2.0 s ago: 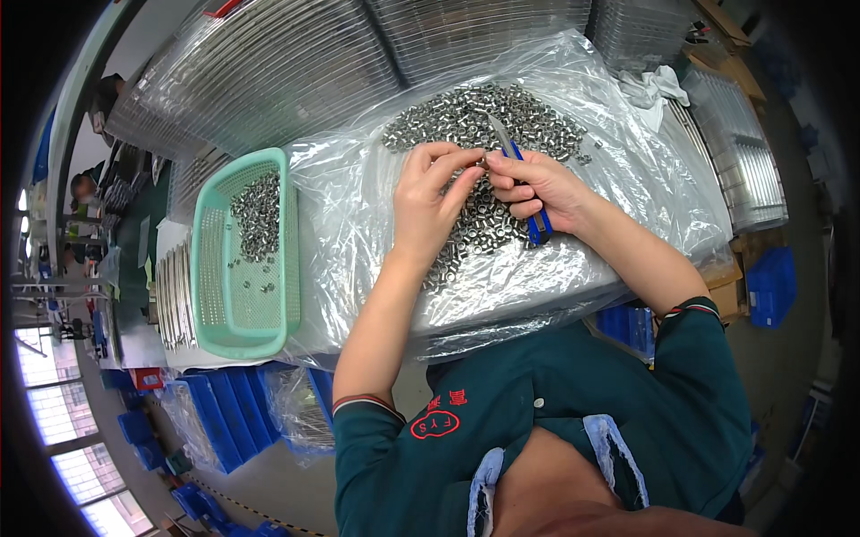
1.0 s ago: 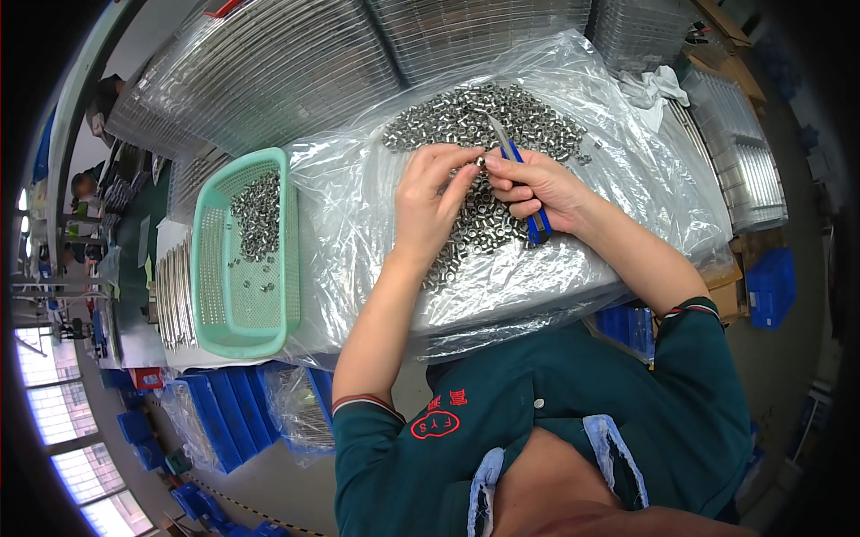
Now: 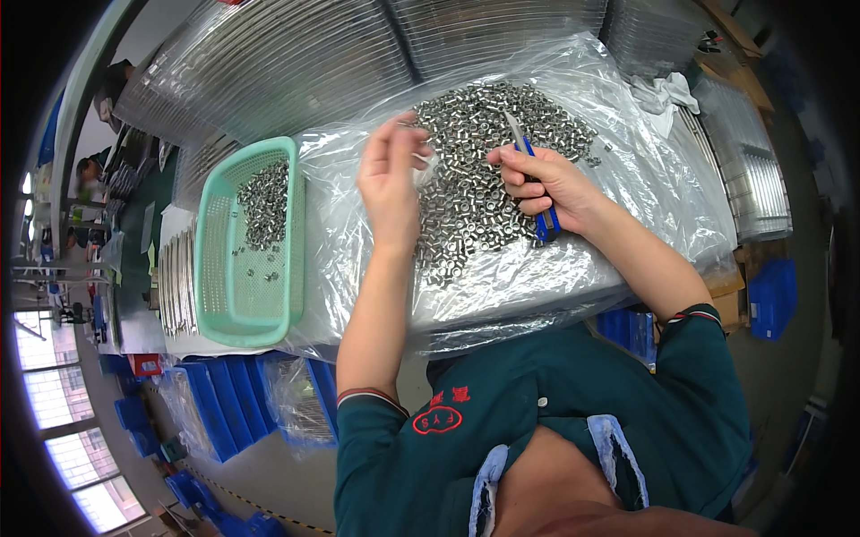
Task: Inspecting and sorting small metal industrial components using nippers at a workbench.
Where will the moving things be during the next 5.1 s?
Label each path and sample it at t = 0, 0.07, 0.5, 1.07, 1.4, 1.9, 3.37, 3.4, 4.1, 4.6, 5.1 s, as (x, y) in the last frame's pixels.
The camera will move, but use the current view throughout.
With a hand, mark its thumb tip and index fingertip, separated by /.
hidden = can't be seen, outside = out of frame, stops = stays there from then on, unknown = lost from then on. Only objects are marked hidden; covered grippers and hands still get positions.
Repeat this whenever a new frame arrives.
small metal ring fitting: hidden hidden hidden (444, 170) (474, 157) (492, 167) (491, 160) (491, 160) (496, 163) (493, 161) (446, 136)
left hand: (399, 136)/(403, 118) (334, 140)/(340, 120) (416, 150)/(414, 140) (437, 176)/(433, 172) (466, 166)/(462, 153) (492, 176)/(490, 156) (485, 167)/(481, 143) (485, 168)/(481, 143) (497, 175)/(485, 153) (494, 172)/(487, 158) (427, 139)/(437, 131)

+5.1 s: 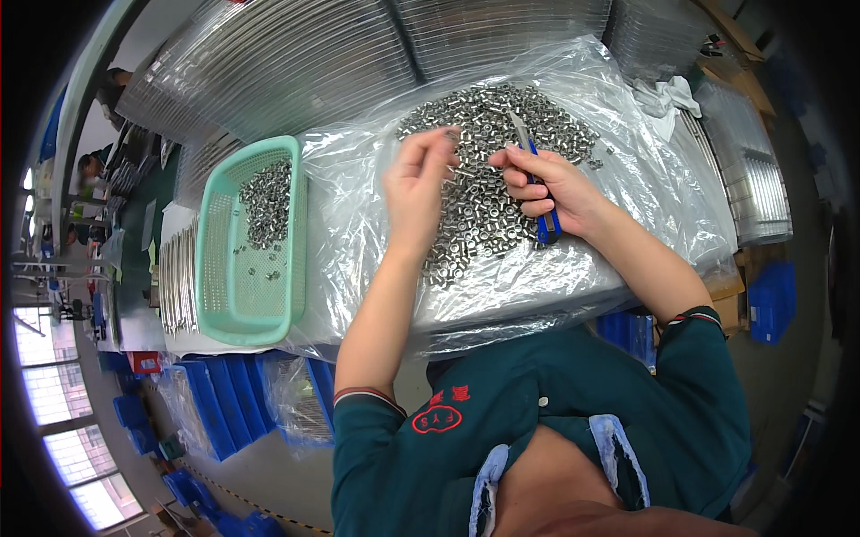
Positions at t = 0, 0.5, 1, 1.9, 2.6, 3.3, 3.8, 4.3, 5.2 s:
small metal ring fitting: hidden hidden (430, 152) (495, 159) stops
left hand: (432, 138)/(442, 130) (376, 133)/(366, 118) (427, 162)/(423, 144) (497, 168)/(494, 153) (496, 170)/(492, 151) (490, 164)/(494, 149) (491, 166)/(491, 152) stops

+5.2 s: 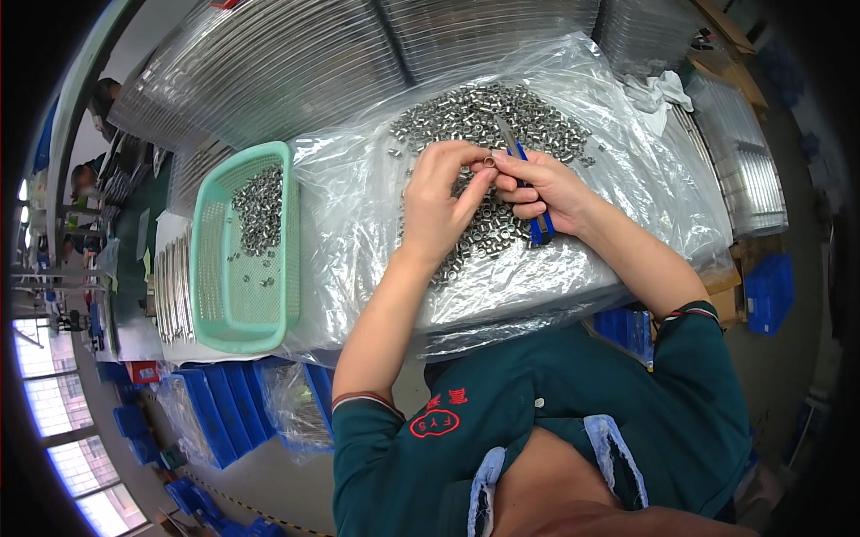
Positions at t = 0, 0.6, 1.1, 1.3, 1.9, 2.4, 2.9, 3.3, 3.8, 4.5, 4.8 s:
small metal ring fitting: hidden hidden (419, 145) (469, 157) (487, 163) (489, 164) (486, 165) (488, 162) (488, 161) (489, 161) (390, 128)
left hand: (487, 170)/(482, 151) (384, 140)/(376, 123) (420, 152)/(415, 143) (462, 160)/(456, 147) (481, 167)/(474, 153) (482, 166)/(479, 155) (484, 173)/(479, 152) (485, 171)/(482, 155) (481, 170)/(488, 150) (487, 171)/(491, 145) (407, 147)/(404, 129)
right hand: (500, 153)/(478, 168) (508, 144)/(484, 159) (506, 149)/(485, 162) (496, 157)/(477, 164) (497, 155)/(492, 174) (499, 154)/(497, 172) (498, 159)/(494, 168) (498, 157)/(501, 168) (498, 160)/(503, 169) (499, 152)/(496, 169) (499, 154)/(478, 165)

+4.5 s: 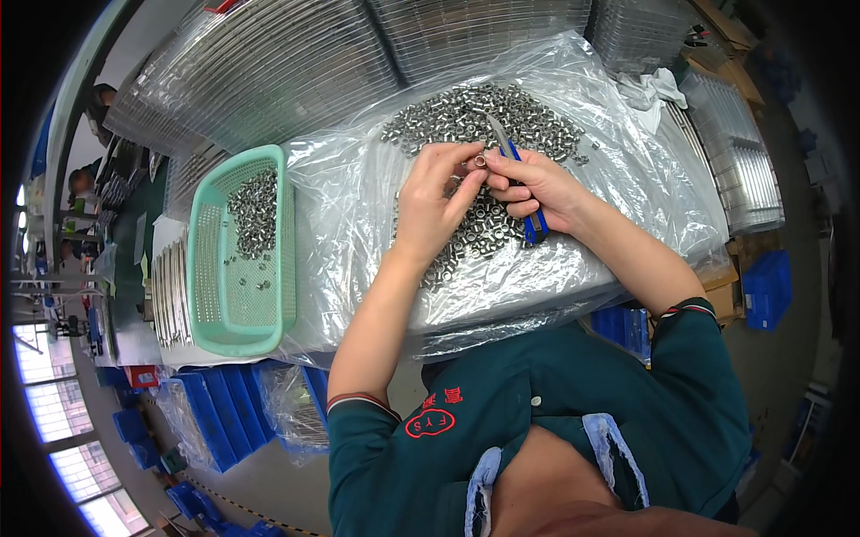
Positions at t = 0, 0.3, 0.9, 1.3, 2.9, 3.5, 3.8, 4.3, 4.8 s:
blue utility knife: (517, 180) (519, 177) (520, 179) (519, 177) hidden (518, 181) (529, 172) (512, 159) (512, 160)
small metal ring fitting: (480, 161) (380, 131) hidden hidden hidden hidden hidden hidden hidden
small metal ring fitting: hidden hidden hidden (404, 153) (480, 161) (478, 159) (454, 147) stops
left hand: (478, 172)/(481, 145) (397, 149)/(395, 131) (389, 153)/(382, 127) (400, 159)/(391, 149) (477, 171)/(473, 156) (476, 169)/(474, 150) (457, 156)/(458, 138) (447, 151)/(446, 137) (452, 156)/(450, 144)
right hand: (490, 153)/(487, 169) (490, 155)/(469, 166) stops

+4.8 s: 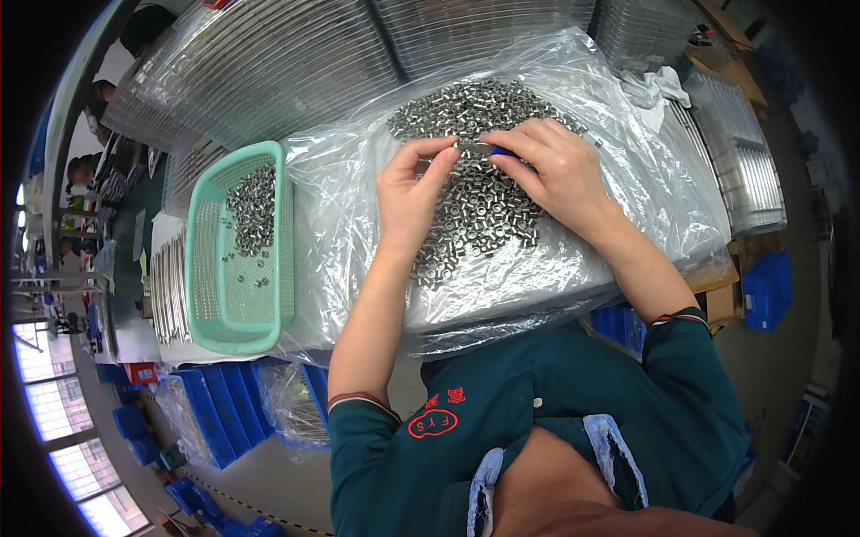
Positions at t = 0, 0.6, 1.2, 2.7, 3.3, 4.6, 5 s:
blue utility knife: (515, 157) (530, 159) (521, 178) (514, 163) (533, 144) (521, 180) (524, 177)
small metal ring fitting: (456, 144) (452, 143) (478, 159) (458, 150) (449, 143) (483, 164) (490, 160)
left hand: (454, 152)/(451, 140) (444, 151)/(448, 134) (477, 170)/(465, 132) (454, 156)/(451, 145) (446, 150)/(442, 137) (483, 170)/(478, 154) (478, 166)/(468, 152)
right hand: (501, 161)/(496, 139) (505, 145)/(489, 138) (491, 155)/(495, 173) (501, 166)/(492, 144) (509, 144)/(500, 123) (490, 153)/(500, 174) (495, 148)/(475, 168)

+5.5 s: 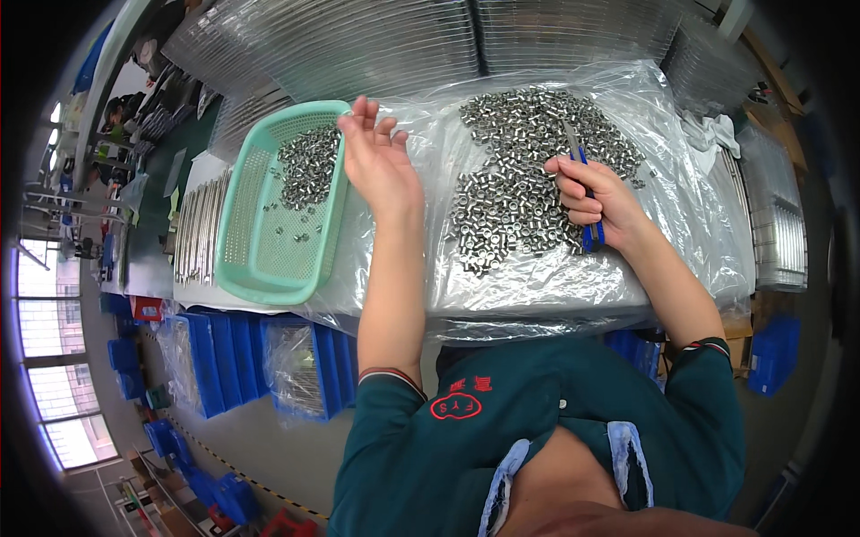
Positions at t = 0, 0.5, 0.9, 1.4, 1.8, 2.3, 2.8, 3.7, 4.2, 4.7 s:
blue utility knife: (585, 184) (585, 184) (586, 184) (581, 188) (579, 186) (583, 188) (581, 188) (591, 183) (577, 168) (578, 169)
small metal ring fitting: hidden hidden (472, 148) (521, 143) (546, 163) (542, 154) (548, 161) (530, 145) (524, 140) (529, 147)
left hand: (355, 117)/(379, 100) (469, 138)/(469, 120) (473, 155)/(468, 143) (523, 153)/(516, 120) (546, 171)/(547, 135) (531, 156)/(531, 145) (541, 170)/(543, 152) (528, 152)/(531, 140) (522, 147)/(520, 132) (519, 153)/(522, 141)
right hand: (563, 159)/(547, 170) (566, 161)/(540, 154) (566, 162)/(540, 156) (561, 163)/(536, 162) (557, 160)/(553, 176) (562, 156)/(552, 172) (559, 158)/(563, 176) (579, 145)/(558, 159) (566, 168)/(564, 149) (563, 170)/(562, 151)

